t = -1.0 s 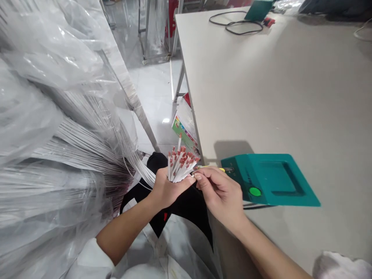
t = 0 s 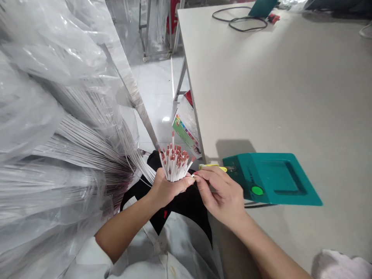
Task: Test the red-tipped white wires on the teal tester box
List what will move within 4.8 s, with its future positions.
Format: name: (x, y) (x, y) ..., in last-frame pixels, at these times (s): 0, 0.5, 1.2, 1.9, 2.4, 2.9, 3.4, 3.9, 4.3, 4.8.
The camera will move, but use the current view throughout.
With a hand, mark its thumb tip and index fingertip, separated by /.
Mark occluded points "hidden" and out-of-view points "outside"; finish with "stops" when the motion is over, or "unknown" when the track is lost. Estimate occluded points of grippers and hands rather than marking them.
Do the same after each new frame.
bundle of red-tipped white wires: (176, 164) (183, 170) (170, 162) (176, 169) (168, 167) (178, 169) (174, 166) (180, 171) (183, 173) (182, 169)
left hand: (194, 177)/(189, 183) (197, 187)/(197, 180) (190, 177)/(187, 178) (196, 183)/(191, 189) (188, 178)/(187, 177) (194, 185)/(192, 185) (190, 179)/(188, 180) (198, 189)/(193, 190) (200, 188)/(197, 191) (200, 184)/(195, 189)
right hand: (198, 179)/(194, 178) (199, 185)/(193, 182) (198, 174)/(193, 177) (200, 180)/(194, 175) (209, 175)/(203, 170) (203, 179)/(197, 178) (215, 191)/(208, 188) (200, 179)/(198, 186) (208, 183)/(207, 194) (206, 181)/(201, 178)

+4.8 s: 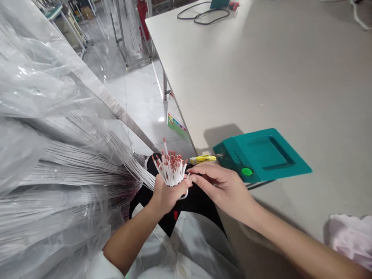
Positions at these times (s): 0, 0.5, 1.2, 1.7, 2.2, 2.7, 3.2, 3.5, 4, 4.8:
bundle of red-tipped white wires: (171, 169) (169, 167) (171, 165) (175, 159) (174, 156) (172, 161) (168, 161) (170, 161) (167, 160) (172, 155)
left hand: (191, 180)/(187, 186) (187, 177)/(186, 183) (189, 177)/(187, 177) (192, 170)/(191, 158) (194, 167)/(190, 157) (193, 174)/(189, 162) (190, 176)/(188, 164) (191, 177)/(190, 169) (186, 175)/(185, 164) (190, 168)/(188, 158)
right hand: (194, 176)/(189, 173) (203, 186)/(197, 186) (214, 166)/(211, 164) (211, 162)/(206, 154) (213, 156)/(213, 159) (195, 165)/(192, 166) (190, 166)/(188, 168) (193, 168)/(189, 170) (199, 167)/(193, 158) (211, 157)/(206, 153)

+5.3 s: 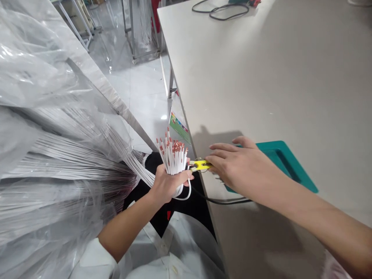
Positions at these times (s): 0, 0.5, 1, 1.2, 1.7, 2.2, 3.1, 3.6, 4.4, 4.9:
bundle of red-tipped white wires: (174, 157) (176, 159) (175, 158) (173, 158) (160, 166) (159, 179) (167, 171) (154, 167) (120, 182) (161, 170)
left hand: (192, 172)/(190, 163) (193, 173)/(190, 164) (193, 173)/(190, 163) (190, 172)/(188, 163) (177, 183)/(176, 181) (175, 207)/(174, 200) (183, 193)/(182, 177) (176, 180)/(175, 184) (138, 190)/(138, 191) (175, 179)/(176, 173)
right hand: (216, 160)/(214, 168) (215, 162)/(212, 166) (206, 168)/(205, 150) (205, 168)/(205, 151) (193, 190)/(183, 182) (178, 207)/(172, 199) (187, 186)/(183, 185) (184, 186)/(184, 191) (160, 203)/(159, 206) (173, 183)/(172, 184)

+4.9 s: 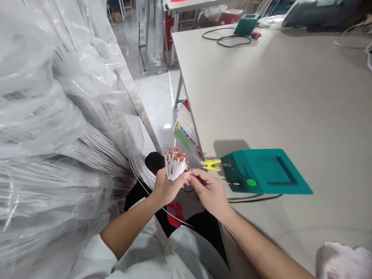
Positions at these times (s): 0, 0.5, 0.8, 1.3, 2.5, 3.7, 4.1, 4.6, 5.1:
bundle of red-tipped white wires: (176, 164) (177, 169) (177, 168) (183, 169) (174, 168) (169, 164) (176, 168) (180, 169) (182, 170)
left hand: (189, 172)/(188, 169) (188, 174)/(188, 174) (191, 176)/(189, 179) (193, 182)/(185, 185) (192, 183)/(184, 183) (185, 174)/(184, 175) (191, 178)/(186, 187) (192, 179)/(189, 183) (194, 183)/(190, 185)
right hand: (187, 176)/(185, 177) (198, 182)/(188, 172) (196, 176)/(191, 173) (200, 181)/(191, 181) (191, 180)/(189, 180) (198, 182)/(192, 180) (196, 176)/(190, 177) (199, 181)/(198, 188) (197, 179)/(192, 181)

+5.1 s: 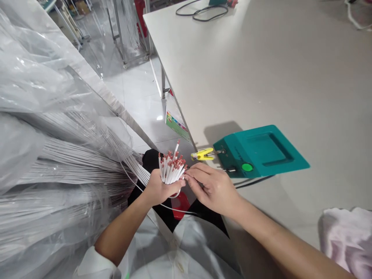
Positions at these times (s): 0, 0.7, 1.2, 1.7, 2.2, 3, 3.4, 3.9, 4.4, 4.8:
bundle of red-tipped white wires: (172, 169) (173, 154) (175, 151) (175, 152) (176, 152) (176, 152) (173, 152) (170, 162) (170, 165) (169, 166)
left hand: (186, 182)/(183, 184) (190, 167)/(187, 158) (193, 163)/(190, 154) (196, 163)/(192, 154) (197, 163)/(190, 155) (197, 162)/(191, 154) (194, 163)/(188, 153) (190, 178)/(186, 182) (190, 181)/(186, 185) (187, 178)/(187, 179)
right hand: (189, 176)/(184, 179) (220, 151)/(208, 154) (216, 150)/(213, 158) (216, 149)/(216, 158) (216, 150)/(216, 155) (207, 156)/(203, 141) (206, 160)/(202, 141) (197, 178)/(186, 176) (194, 180)/(187, 185) (195, 175)/(188, 177)

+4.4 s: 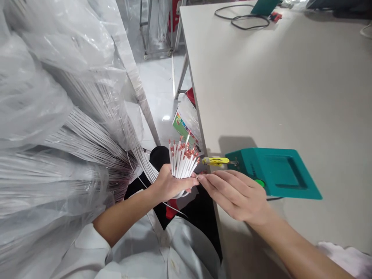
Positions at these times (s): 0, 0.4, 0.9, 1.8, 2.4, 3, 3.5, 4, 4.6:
bundle of red-tipped white wires: (183, 161) (181, 162) (179, 167) (182, 166) (189, 155) (191, 151) (191, 150) (184, 150) (172, 157)
left hand: (201, 181)/(196, 184) (198, 178)/(197, 179) (197, 174)/(196, 175) (195, 175)/(195, 169) (204, 170)/(201, 162) (210, 165)/(205, 157) (209, 165)/(205, 156) (203, 165)/(198, 157) (189, 177)/(185, 181)
right hand: (206, 181)/(198, 184) (207, 177)/(200, 177) (200, 171)/(200, 174) (199, 175)/(199, 175) (233, 165)/(223, 152) (235, 159)/(227, 163) (224, 161)/(220, 151) (216, 168)/(220, 148) (192, 177)/(189, 171)

